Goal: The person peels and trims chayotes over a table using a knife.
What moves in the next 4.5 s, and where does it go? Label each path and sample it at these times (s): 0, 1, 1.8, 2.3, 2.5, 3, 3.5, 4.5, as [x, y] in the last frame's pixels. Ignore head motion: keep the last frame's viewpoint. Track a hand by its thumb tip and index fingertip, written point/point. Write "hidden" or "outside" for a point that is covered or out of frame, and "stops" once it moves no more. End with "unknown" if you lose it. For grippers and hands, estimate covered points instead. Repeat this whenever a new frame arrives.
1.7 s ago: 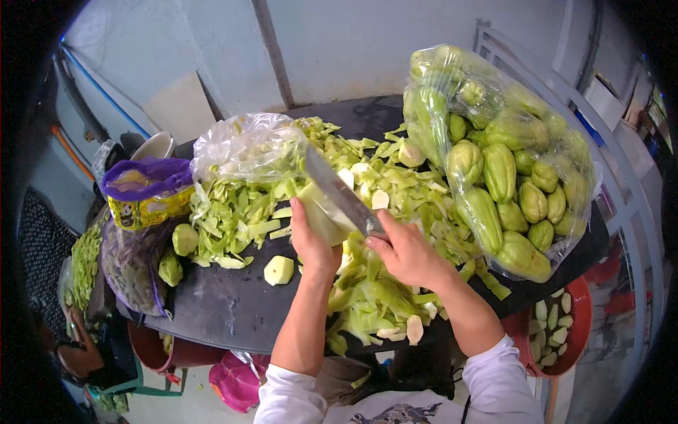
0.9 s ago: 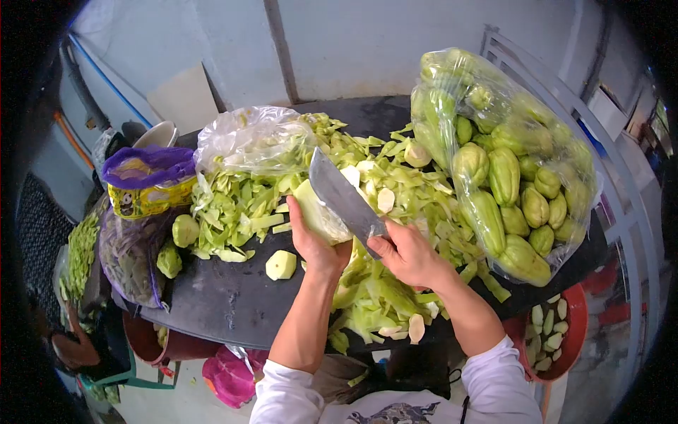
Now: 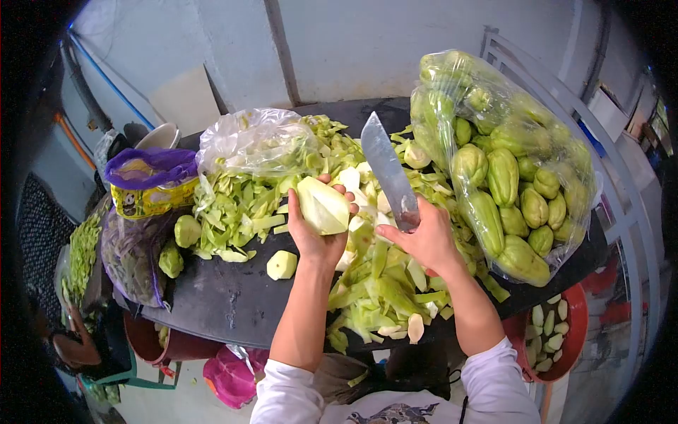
large knife with red handle: [397, 191] [400, 187] [444, 181] [595, 263] [599, 323] [570, 335] [572, 339] [569, 288]
peeled chayote half: [323, 206] [351, 200] [401, 230] [557, 263] [571, 311] hidden hidden hidden
left hand: [290, 189]/[325, 178] [373, 208]/[345, 183] [403, 250]/[396, 197] [333, 197]/[331, 191] [328, 196]/[325, 182] [410, 160]/[400, 147] [418, 158]/[406, 149] [416, 163]/[405, 150]
right hand: [382, 225]/[401, 212] [387, 221]/[401, 208] [410, 220]/[432, 174] [571, 266]/[595, 254] [586, 309]/[597, 310] [564, 323]/[574, 327] [566, 336]/[575, 339] [550, 306]/[562, 293]

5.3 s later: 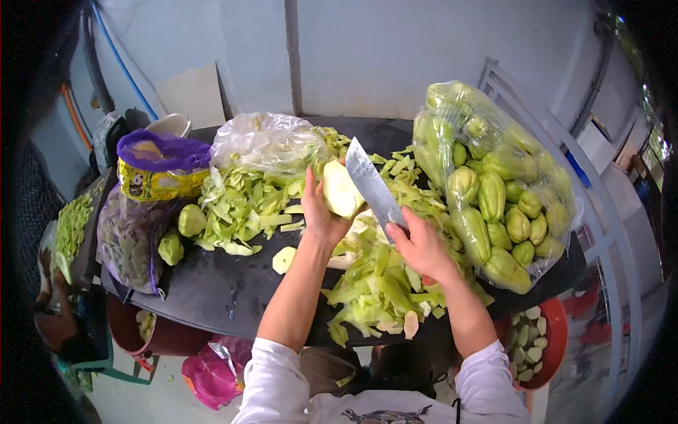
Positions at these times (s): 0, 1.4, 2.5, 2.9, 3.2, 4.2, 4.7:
large knife with red handle: [381, 204] [370, 203] [333, 237] [332, 236] [330, 228] [376, 209] [366, 216]
peeled chayote half: [341, 190] [357, 220] [318, 203] [316, 205] [329, 207] stops
left hand: [308, 167]/[346, 158] [332, 190]/[358, 189] [285, 193]/[313, 182] [280, 199]/[307, 188] [305, 201]/[321, 190] [294, 188]/[325, 179] [293, 194]/[329, 183]
right hand: [390, 224]/[396, 221] [368, 236]/[373, 224] [373, 253]/[371, 243] [373, 257]/[368, 247] [367, 249]/[365, 238] [389, 230]/[392, 239] [379, 237]/[383, 244]

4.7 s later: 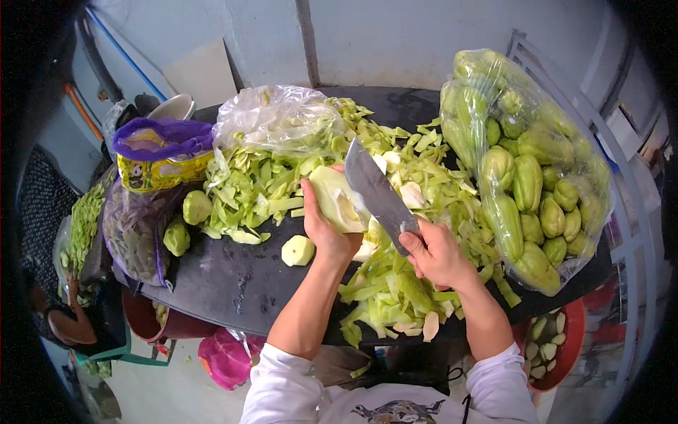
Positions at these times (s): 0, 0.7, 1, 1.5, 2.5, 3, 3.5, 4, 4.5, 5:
large knife with red handle: [386, 206] [387, 195] [395, 188] [344, 230] [431, 180] [433, 190] [385, 239] [441, 188] [433, 190] [443, 205]
peeled chayote half: [338, 199] [370, 209] [367, 200] [317, 192] [345, 194] [374, 217] [366, 210] [359, 204] [374, 204] [410, 205]
left hand: [297, 181]/[340, 166] [340, 188]/[367, 202] [339, 183]/[363, 175] [273, 189]/[307, 165] [314, 170]/[352, 158] [385, 224]/[389, 196] [403, 257]/[403, 211] [339, 182]/[364, 175] [357, 188]/[384, 190] [373, 184]/[408, 191]
right hand: [401, 234]/[405, 239] [389, 234]/[397, 230] [388, 231]/[398, 231] [395, 257]/[392, 248] [437, 207]/[444, 207] [424, 236]/[430, 233] [399, 276]/[412, 258] [449, 208]/[441, 233] [412, 237]/[432, 212] [433, 212]/[436, 202]

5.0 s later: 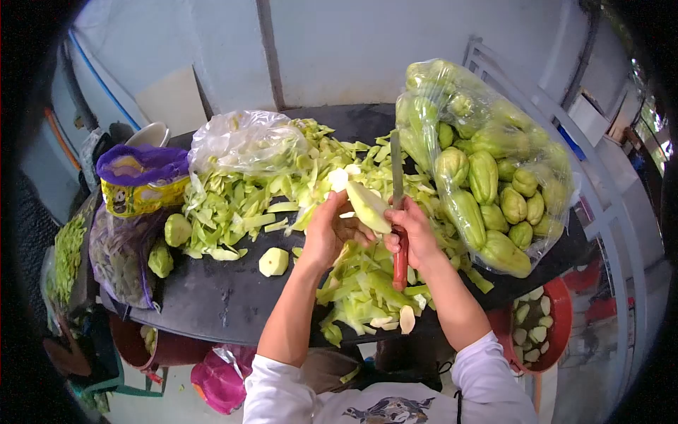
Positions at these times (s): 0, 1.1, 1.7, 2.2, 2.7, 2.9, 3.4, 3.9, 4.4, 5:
large knife with red handle: [398, 204] [551, 339] [545, 311] [570, 303] [499, 253] [459, 238] [339, 191] [365, 213] [368, 233] [366, 237]
green chayote with cut end: [177, 229] [177, 229] [177, 230] [175, 233] [172, 230] [174, 204] [315, 196] [316, 203] [320, 208] [326, 207]
left hand: [332, 191]/[365, 195] [356, 215]/[348, 203] [193, 215]/[174, 202] [180, 215]/[166, 213] [162, 206]/[168, 212] [158, 200]/[163, 189] [290, 174]/[313, 170] [295, 199]/[312, 193] [305, 202]/[321, 193] [310, 195]/[328, 189]
right hand: [389, 210]/[392, 202] [550, 330]/[545, 330] [548, 310]/[544, 310] [573, 297]/[577, 297] [493, 292]/[501, 272] [463, 274]/[468, 256] [374, 211]/[381, 200] [385, 214]/[393, 209] [378, 239]/[383, 224] [375, 242]/[378, 226]

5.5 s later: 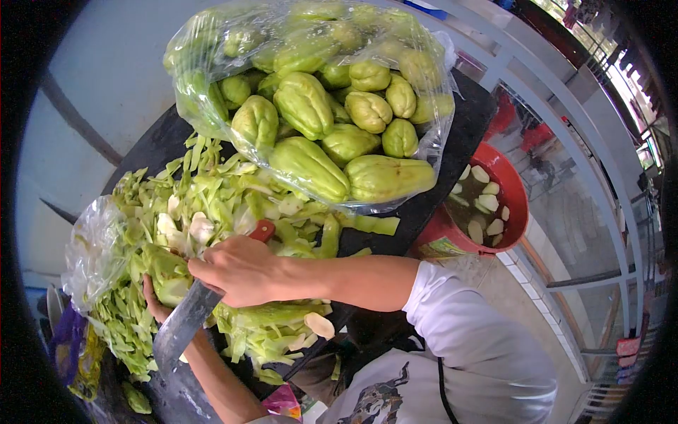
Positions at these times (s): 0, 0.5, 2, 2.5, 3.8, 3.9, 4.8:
large knife with red handle: [199, 300] [191, 291] [232, 225] stops
green chayote with cut end: [167, 275] [169, 275] [168, 281] [165, 292] [168, 277] stops
left hand: [146, 279]/[157, 259] [143, 280]/[158, 256] [146, 283]/[161, 253] [139, 300]/[158, 252] [143, 281]/[159, 249] stops
right hand: [219, 285]/[211, 273] [206, 272]/[209, 266] [193, 295]/[177, 286] [193, 263]/[180, 242] [425, 34]/[396, 25] [446, 37]/[418, 24] [237, 258]/[267, 245]

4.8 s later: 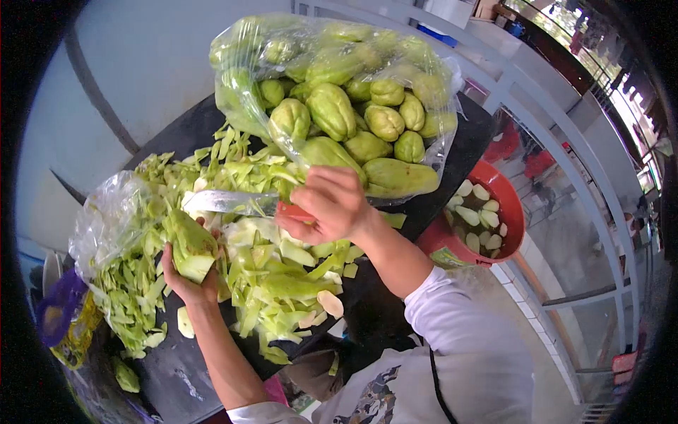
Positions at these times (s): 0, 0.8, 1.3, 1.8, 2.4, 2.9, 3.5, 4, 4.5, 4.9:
large knife with red handle: [260, 206] [260, 206] [260, 206] [260, 206] [260, 206] [264, 206] [225, 170] [226, 179] [222, 201] [221, 215]
green chayote with cut end: [192, 246] [190, 246] [192, 244] [195, 244] [192, 245] [187, 246] [185, 244] [187, 249] [212, 270] [219, 279]
left hand: [166, 245]/[184, 219] [166, 245]/[184, 218] [168, 243]/[185, 220] [169, 243]/[190, 218] [167, 244]/[188, 219] [163, 246]/[181, 220] [157, 246]/[171, 222] [159, 249]/[183, 218] [192, 269]/[211, 224] [207, 282]/[215, 241]
right hand: [279, 215]/[307, 206] [287, 189]/[313, 183] [310, 178]/[326, 179] [348, 208]/[361, 210] [336, 201]/[351, 203] [298, 202]/[301, 194] [238, 192]/[236, 176] [225, 220]/[231, 204] [230, 263]/[246, 226] [233, 278]/[238, 228]

